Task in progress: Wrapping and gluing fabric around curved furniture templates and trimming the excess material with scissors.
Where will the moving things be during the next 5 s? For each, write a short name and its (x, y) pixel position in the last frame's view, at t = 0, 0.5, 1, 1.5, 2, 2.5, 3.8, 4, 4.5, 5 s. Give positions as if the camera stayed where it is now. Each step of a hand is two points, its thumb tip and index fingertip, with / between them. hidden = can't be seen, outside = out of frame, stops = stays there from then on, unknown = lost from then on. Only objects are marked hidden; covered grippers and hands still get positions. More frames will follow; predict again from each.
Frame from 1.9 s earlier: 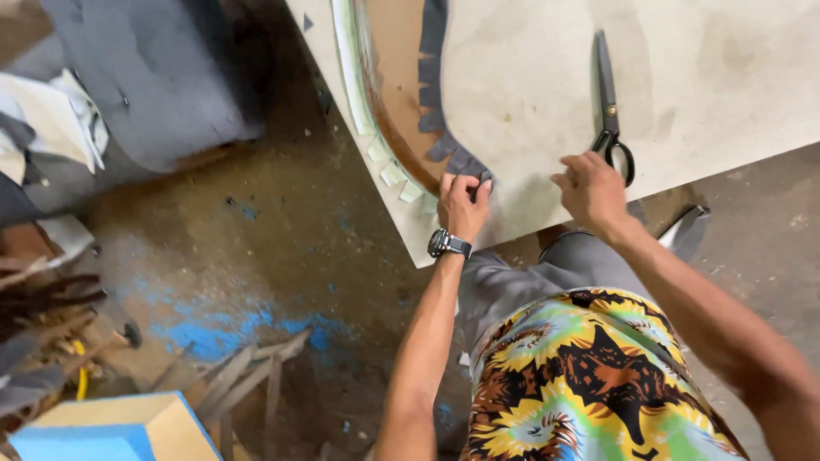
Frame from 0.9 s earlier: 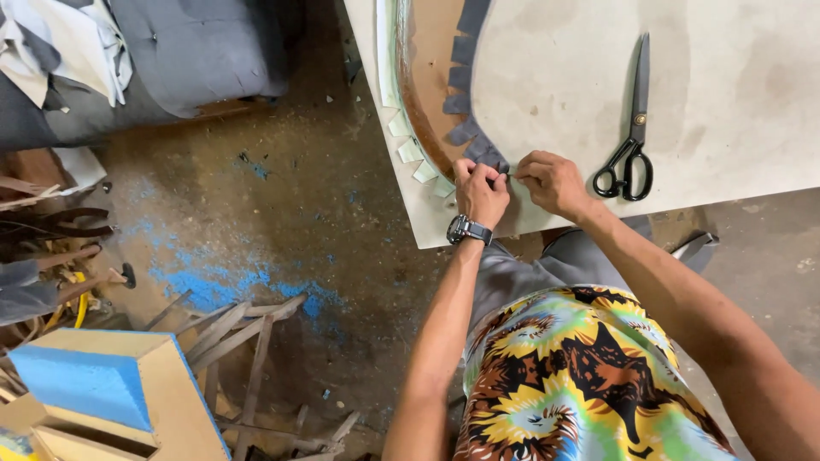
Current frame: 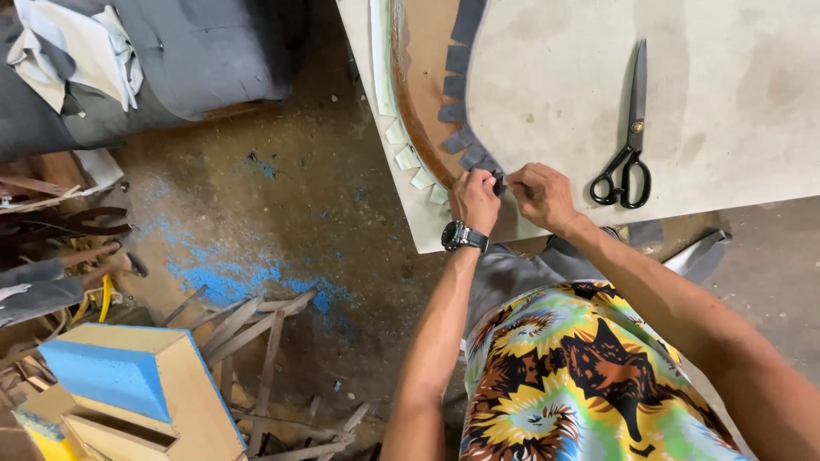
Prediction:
large curved brown template with grey fabric edging: (424, 58) (424, 65) (430, 63) (432, 47) (434, 34) (433, 35) (433, 50) (431, 58) (436, 69) (436, 53)
left hand: (492, 177)/(489, 179) (491, 179)/(484, 182) (495, 174)/(486, 178) (497, 179)/(488, 182) (495, 180)/(488, 182) (496, 177)/(487, 177) (490, 186)/(487, 190) (462, 169)/(448, 166) (464, 148)/(455, 162) (463, 148)/(456, 161)
right hand: (512, 185)/(510, 184) (508, 194)/(507, 174) (509, 190)/(507, 182) (501, 191)/(500, 185) (477, 208)/(478, 209) (487, 203)/(489, 196) (502, 173)/(515, 176) (495, 159)/(513, 169) (491, 151)/(512, 153) (469, 133)/(492, 141)

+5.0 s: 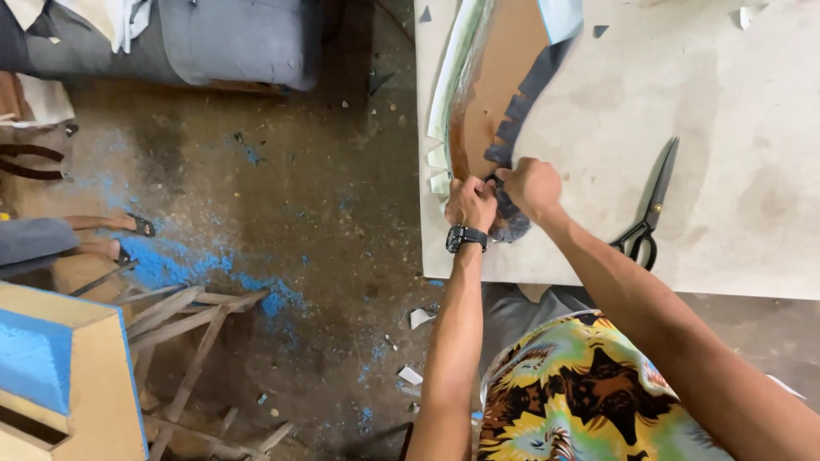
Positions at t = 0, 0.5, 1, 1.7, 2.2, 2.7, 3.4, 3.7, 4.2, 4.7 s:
large curved brown template with grey fabric edging: (489, 92) (488, 94) (485, 92) (485, 93) (492, 86) (496, 87) (484, 108) stops
left hand: (490, 184)/(481, 194) (485, 185)/(477, 196) (485, 183)/(476, 193) (439, 152)/(433, 160) (443, 90)/(437, 91) (441, 90)/(434, 93) (433, 89)/(431, 91) (438, 117)/(423, 127) (437, 85)/(425, 95) (433, 83)/(417, 94)
right hand: (499, 172)/(518, 184) (499, 147)/(518, 149) (512, 132)/(529, 131) (521, 168)/(515, 156) (455, 126)/(448, 115) (468, 128)/(460, 118) (451, 139)/(447, 125) (438, 148)/(446, 135) (445, 92)/(454, 101) (450, 93)/(455, 99)

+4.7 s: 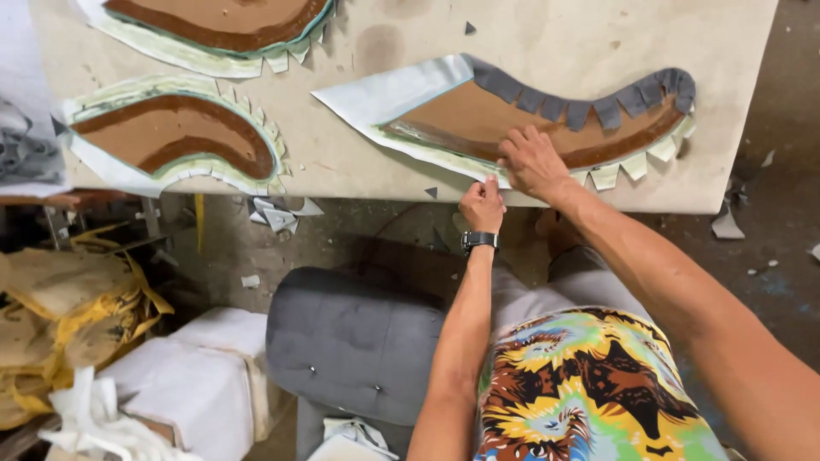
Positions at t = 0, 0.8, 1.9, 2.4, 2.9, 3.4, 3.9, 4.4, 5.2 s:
large curved brown template with grey fabric edging: (523, 128) (529, 142) (530, 139) (526, 141) (525, 142) (529, 143) (525, 138) (522, 146) (522, 145)
left hand: (491, 179)/(498, 195) (489, 179)/(491, 155) (488, 153)/(484, 155) (482, 159)/(480, 146) (462, 160)/(464, 152) (469, 149)/(465, 146) (437, 162)/(431, 142) (442, 146)/(429, 140) (401, 156)/(393, 140)
right hand: (502, 163)/(510, 157) (511, 179)/(510, 176) (497, 173)/(509, 161) (493, 173)/(511, 162) (482, 160)/(491, 158) (479, 159)/(489, 149) (458, 157)/(470, 149) (461, 145)/(468, 155) (422, 153)/(432, 148)

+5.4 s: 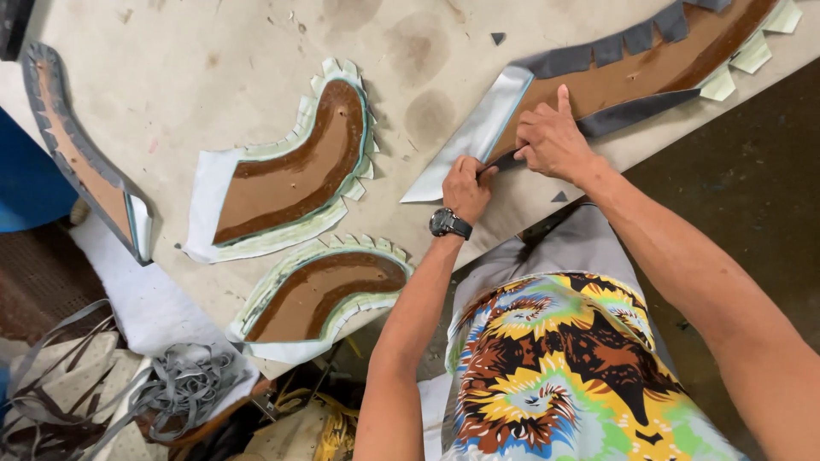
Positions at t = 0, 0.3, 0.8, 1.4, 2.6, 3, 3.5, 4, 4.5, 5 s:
large curved brown template with grey fabric edging: (628, 74) (626, 76) (619, 91) (630, 81) (625, 79) (624, 79) (605, 85) (610, 87) (600, 92) (613, 87)
left hand: (498, 167)/(481, 171) (491, 159)/(476, 164) (471, 161)/(463, 169) (508, 143)/(500, 133) (553, 140)/(537, 135) (547, 129)/(533, 127) (419, 172)/(416, 171) (454, 177)/(439, 183) (482, 168)/(465, 147) (622, 138)/(624, 120)
right hand: (514, 156)/(526, 148) (508, 152)/(521, 145) (502, 194)/(488, 161) (569, 189)/(600, 152) (554, 168)/(584, 133) (526, 174)/(548, 137) (512, 182)/(530, 142) (457, 207)/(466, 170) (680, 181)/(700, 153) (650, 119)/(658, 106)

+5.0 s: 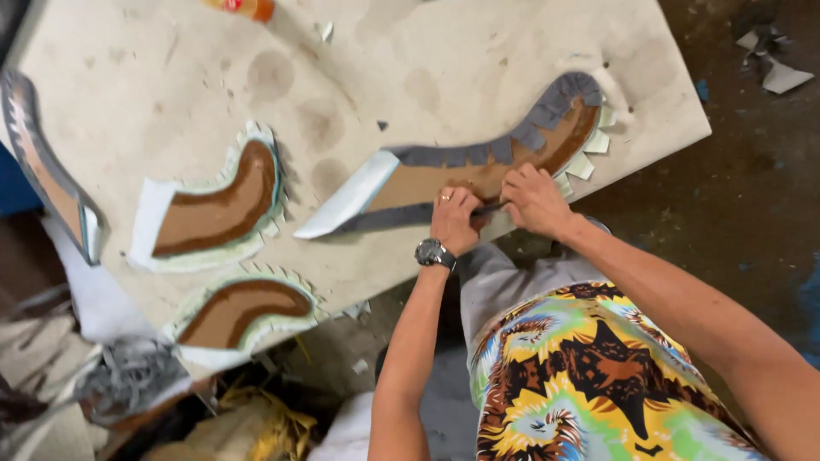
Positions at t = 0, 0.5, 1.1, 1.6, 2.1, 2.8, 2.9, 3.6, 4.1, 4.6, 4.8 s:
large curved brown template with grey fabric edging: (477, 182) (468, 184) (428, 178) (422, 189) (427, 201) (426, 204) (424, 202) (427, 192) (429, 190) (423, 192) (418, 189)
black tailor's scissors: hidden hidden outside (475, 86) (439, 183) (410, 182) (409, 182) (467, 181) (470, 184) (456, 158) (423, 110)
left hand: (482, 223)/(480, 210) (488, 201)/(475, 202) (498, 194)/(487, 216) (470, 193)/(460, 203) (469, 207)/(468, 202) (484, 198)/(468, 201) (484, 194)/(468, 199) (469, 199)/(468, 193) (472, 198)/(468, 191) (469, 198)/(467, 197) (461, 184)/(465, 219)
right hand: (505, 210)/(509, 202) (497, 195)/(500, 191) outside (553, 5)/outside (470, 111)/(463, 87) (386, 115)/(386, 111) (386, 116)/(386, 112) (520, 111)/(505, 84) (516, 118)/(500, 91) (507, 97)/(506, 71) (484, 55)/(478, 32)

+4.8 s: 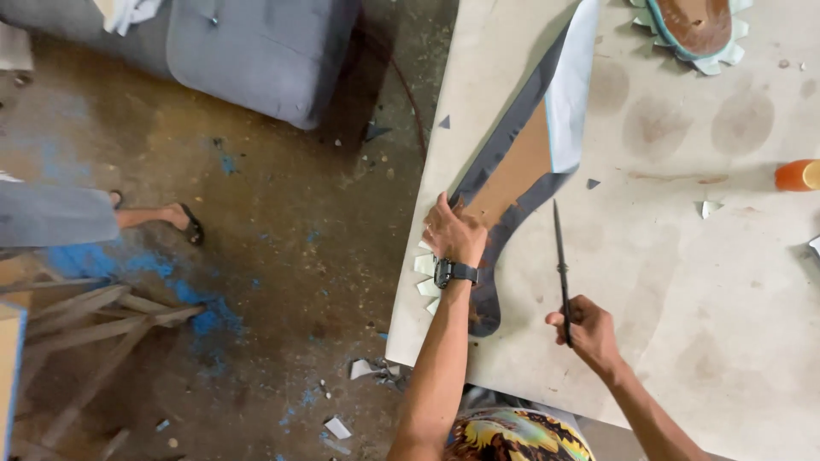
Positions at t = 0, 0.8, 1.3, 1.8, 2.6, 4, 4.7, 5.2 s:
large curved brown template with grey fabric edging: (504, 190) (510, 190) (503, 195) (495, 197) (499, 193) (491, 198) (486, 203) (475, 201)
black tailor's scissors: (562, 270) (582, 269) (535, 274) (498, 249) (497, 248) (603, 265) stops
small triangular fabric scrap: hidden hidden (451, 190) (448, 186) (419, 174) hidden hidden hidden
left hand: (470, 215)/(441, 194) (465, 209)/(468, 196) (446, 186)/(446, 181) (453, 192)/(447, 171) (414, 174)/(412, 169) (454, 229)/(435, 205) (444, 238)/(430, 215) (443, 232)/(424, 212)
right hand: (542, 314)/(557, 318) (561, 315)/(580, 315) (526, 315)/(535, 323) (521, 262)/(501, 293) (509, 270)/(499, 288) (455, 207)/(458, 213) (463, 208)/(467, 220) (443, 215)/(451, 221)

